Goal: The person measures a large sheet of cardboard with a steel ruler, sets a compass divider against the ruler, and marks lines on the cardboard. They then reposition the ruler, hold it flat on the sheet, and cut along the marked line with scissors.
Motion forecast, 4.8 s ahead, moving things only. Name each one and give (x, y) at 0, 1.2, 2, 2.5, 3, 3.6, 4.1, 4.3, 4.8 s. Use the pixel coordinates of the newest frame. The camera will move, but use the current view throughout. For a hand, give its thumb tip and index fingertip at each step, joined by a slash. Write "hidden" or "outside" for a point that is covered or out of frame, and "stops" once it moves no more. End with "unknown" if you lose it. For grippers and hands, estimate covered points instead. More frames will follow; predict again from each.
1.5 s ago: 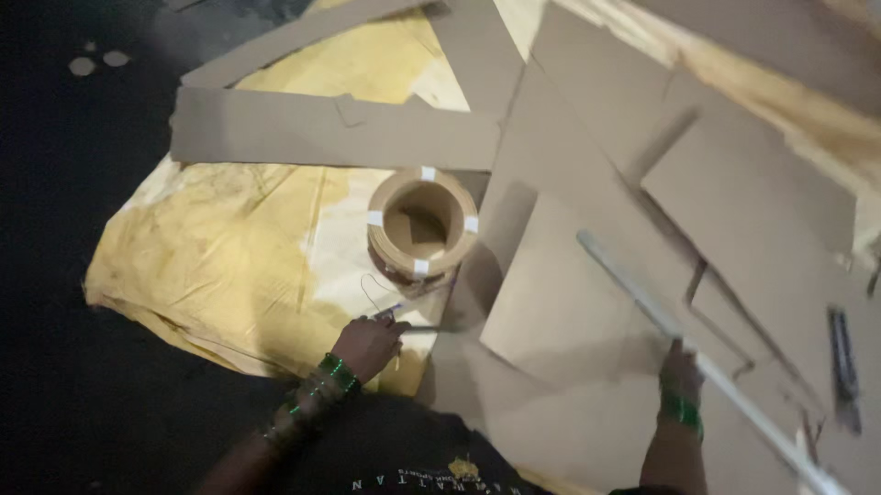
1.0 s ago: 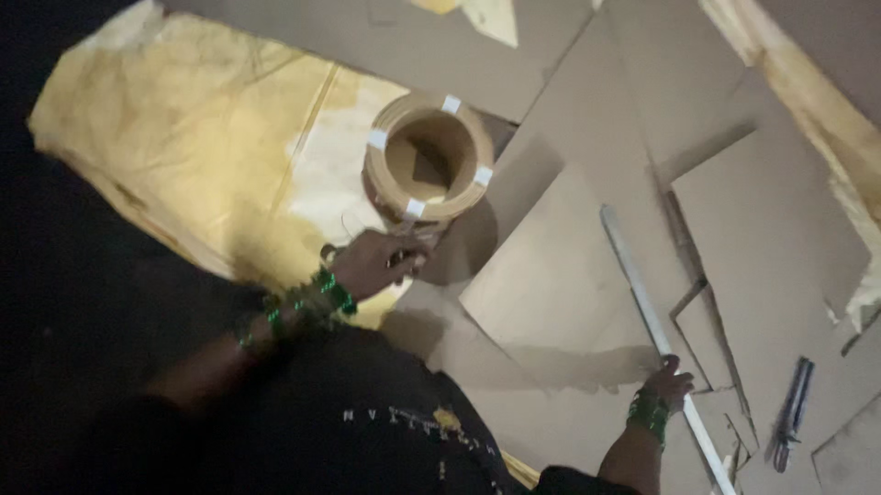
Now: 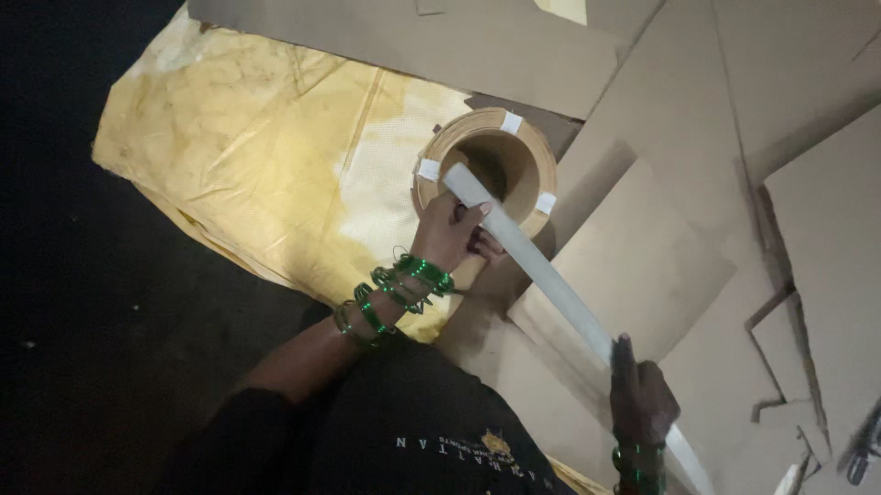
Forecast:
long steel ruler: (595, 334) (563, 323) (566, 327) (569, 324) (628, 306) (625, 248) (632, 235) (634, 229) (638, 229)
left hand: (486, 206)/(487, 207) (430, 200)/(442, 200) (421, 190)/(430, 183) (429, 183)/(437, 176) (446, 225)/(452, 237) (427, 228)/(439, 254) (420, 229)/(433, 260) (419, 226)/(428, 259) (423, 213)/(432, 242)
right hand: (618, 368)/(623, 335) (563, 393)/(579, 359) (549, 392)/(568, 358) (559, 381)/(577, 347) (659, 380)/(667, 336) (679, 324)/(669, 276) (672, 313)/(678, 284) (668, 319)/(659, 271) (665, 305)/(656, 259)

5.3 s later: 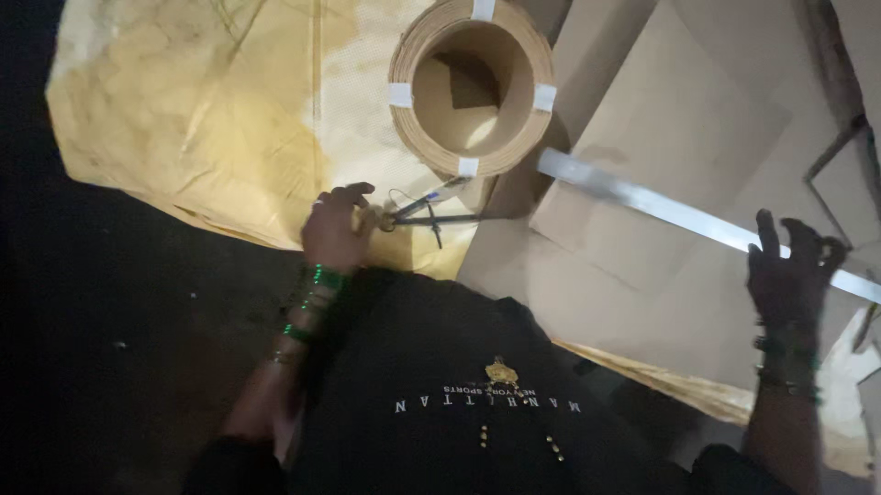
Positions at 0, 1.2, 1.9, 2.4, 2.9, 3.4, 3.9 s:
long steel ruler: (736, 238) (740, 257) (705, 260) (678, 306) (678, 311) (667, 311) (686, 308)
metal compass divider with taped leg: (431, 212) (495, 293) (412, 276) (435, 299) (454, 326) (452, 327) (490, 335)
left hand: (378, 212)/(369, 185) (459, 275)/(470, 242) (396, 262)/(412, 246) (421, 291)/(435, 259) (452, 331)/(458, 286) (461, 334)/(466, 300) (493, 336)/(515, 337)
right hand: (745, 249)/(759, 221) (516, 309)/(463, 309) (569, 215)/(573, 189) (569, 299)/(576, 273) (553, 288)/(557, 268) (533, 284)/(532, 266) (549, 320)/(529, 248)

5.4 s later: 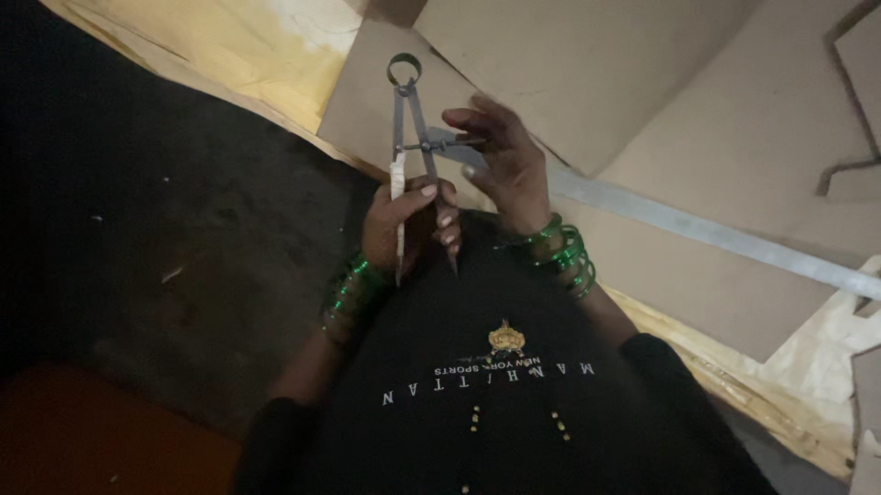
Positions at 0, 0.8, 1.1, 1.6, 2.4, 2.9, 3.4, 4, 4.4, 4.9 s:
metal compass divider with taped leg: (413, 155) (442, 126) (437, 116) (443, 116) (469, 106) (490, 89) (497, 101) (501, 103) (502, 92) (483, 60)
left hand: (427, 186)/(449, 199) (463, 165)/(474, 182) (453, 156)/(466, 174) (459, 150)/(468, 173) (475, 136)/(485, 155) (496, 119)/(502, 138) (506, 131)/(515, 149) (506, 135)/(505, 125) (502, 124)/(507, 116) (445, 73)/(444, 51)
right hand: (466, 171)/(471, 109) (464, 121)/(477, 148) (458, 131)/(467, 107) (462, 105)/(461, 121) (481, 121)/(496, 109) (503, 104)/(517, 93) (509, 111)/(519, 107) (521, 106)/(523, 101) (537, 105)/(547, 91) (562, 216)/(554, 190)

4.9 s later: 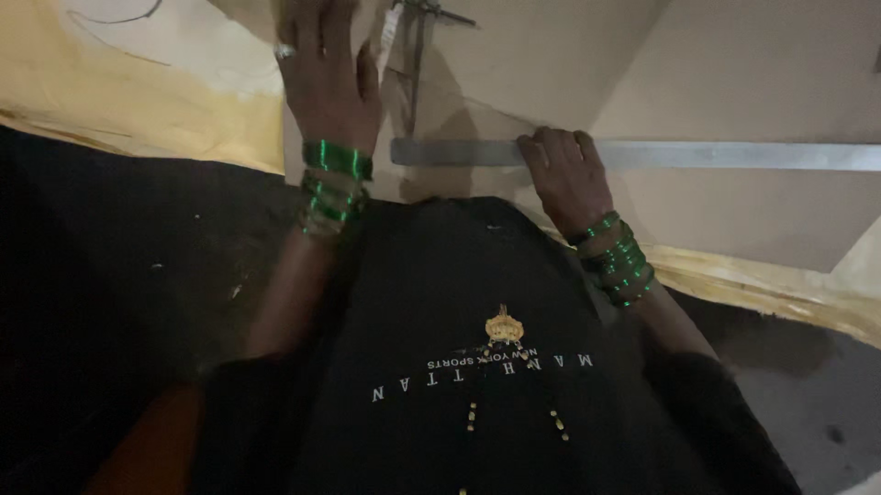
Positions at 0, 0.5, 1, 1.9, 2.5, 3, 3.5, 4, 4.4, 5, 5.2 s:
long steel ruler: (647, 154) (640, 170) (614, 205) (607, 209) (606, 209) (610, 205) (609, 202) stops
left hand: (359, 51)/(347, 27) (411, 173)/(399, 135) (377, 201)/(372, 173) (372, 208)/(366, 180) (374, 216)/(369, 187) (418, 216)/(390, 190) (410, 208)/(386, 193) (409, 211)/(385, 198) (409, 208)/(383, 193) (378, 202)/(375, 192) (395, 212)/(377, 197)
right hand: (545, 166)/(529, 140) (538, 180)/(516, 136) (493, 209)/(479, 171) (488, 214)/(476, 179) (491, 218)/(484, 180) (490, 219)/(480, 182) (484, 222)/(476, 184) (482, 222)/(473, 184) stops

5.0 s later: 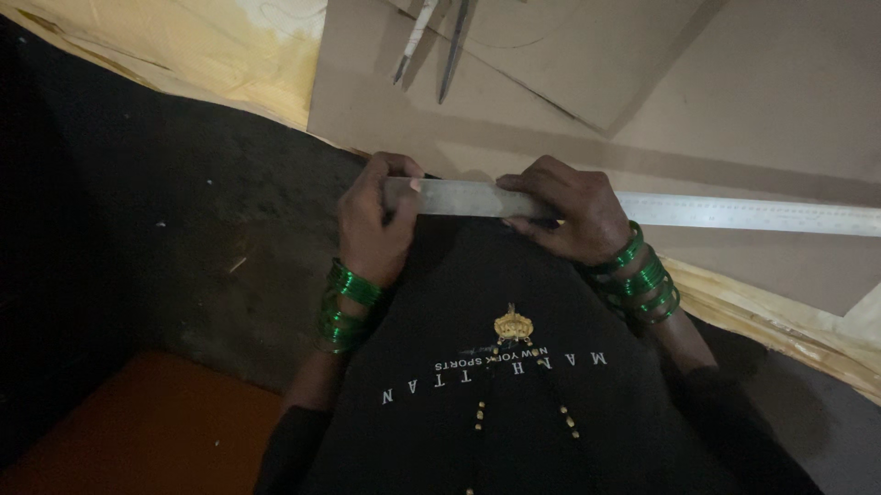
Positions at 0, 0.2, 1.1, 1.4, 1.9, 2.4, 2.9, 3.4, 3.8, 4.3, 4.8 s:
long steel ruler: (655, 209) (656, 209) (664, 178) (682, 170) (683, 177) (683, 180) (678, 186) stops
metal compass divider with taped leg: (446, 11) (446, 11) (446, 11) outside (487, 17) (484, 28) (476, 25) (484, 32) (484, 35) (482, 36) (489, 43)
left hand: (413, 181)/(412, 172) (428, 195)/(413, 177) (430, 149)/(420, 128) (420, 123)/(420, 116) (444, 146)/(448, 135) (446, 150)/(447, 141) (443, 152)/(447, 140) (443, 139)/(445, 145) (444, 141)/(445, 152) (442, 143)/(441, 146) (439, 147)/(438, 149)
right hand: (509, 224)/(505, 183) (507, 224)/(505, 183) (512, 119)/(517, 89) (480, 41)/(511, 22) (511, 75)/(511, 73) (511, 78)/(509, 76) (503, 83)/(500, 81) (499, 90)/(498, 88) (545, 53)/(560, 35) (528, 34)/(522, 34) (528, 42)/(526, 42)

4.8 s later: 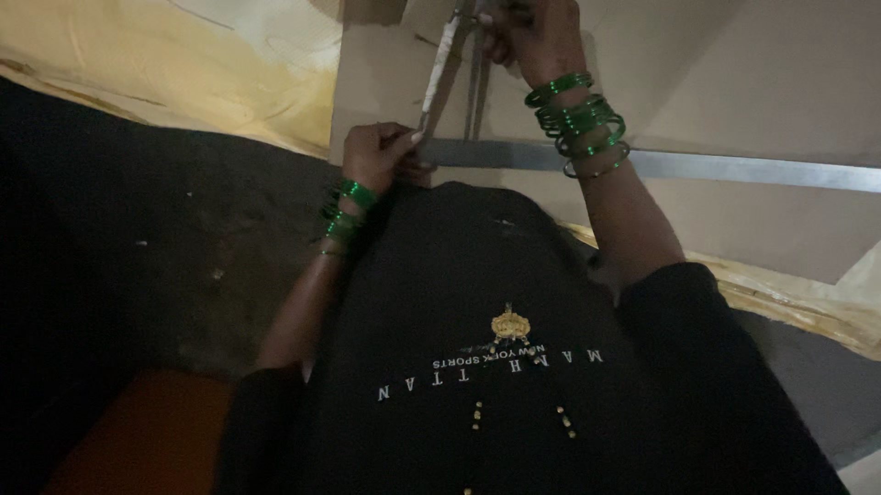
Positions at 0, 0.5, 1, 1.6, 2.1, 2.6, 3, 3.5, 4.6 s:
metal compass divider with taped leg: (465, 30) (462, 28) (459, 25) (459, 28) (459, 24) (458, 27) (458, 27) (462, 27) (447, 27)
left hand: (416, 135)/(415, 138) (412, 133)/(417, 137) (413, 132)/(414, 136) (410, 135)/(412, 142) (410, 130)/(412, 135) (407, 129)/(408, 133) (410, 128)/(408, 130) (410, 133)/(409, 136) (394, 129)/(391, 131)
right hand: (499, 17)/(496, 17) (485, 16)/(488, 17) (490, 3)/outside (475, 24)/(488, 4) (488, 9)/(488, 12) (466, 27)/(480, 12) (480, 11)/(485, 15) (490, 16)/(494, 11) (459, 27)/(465, 2)

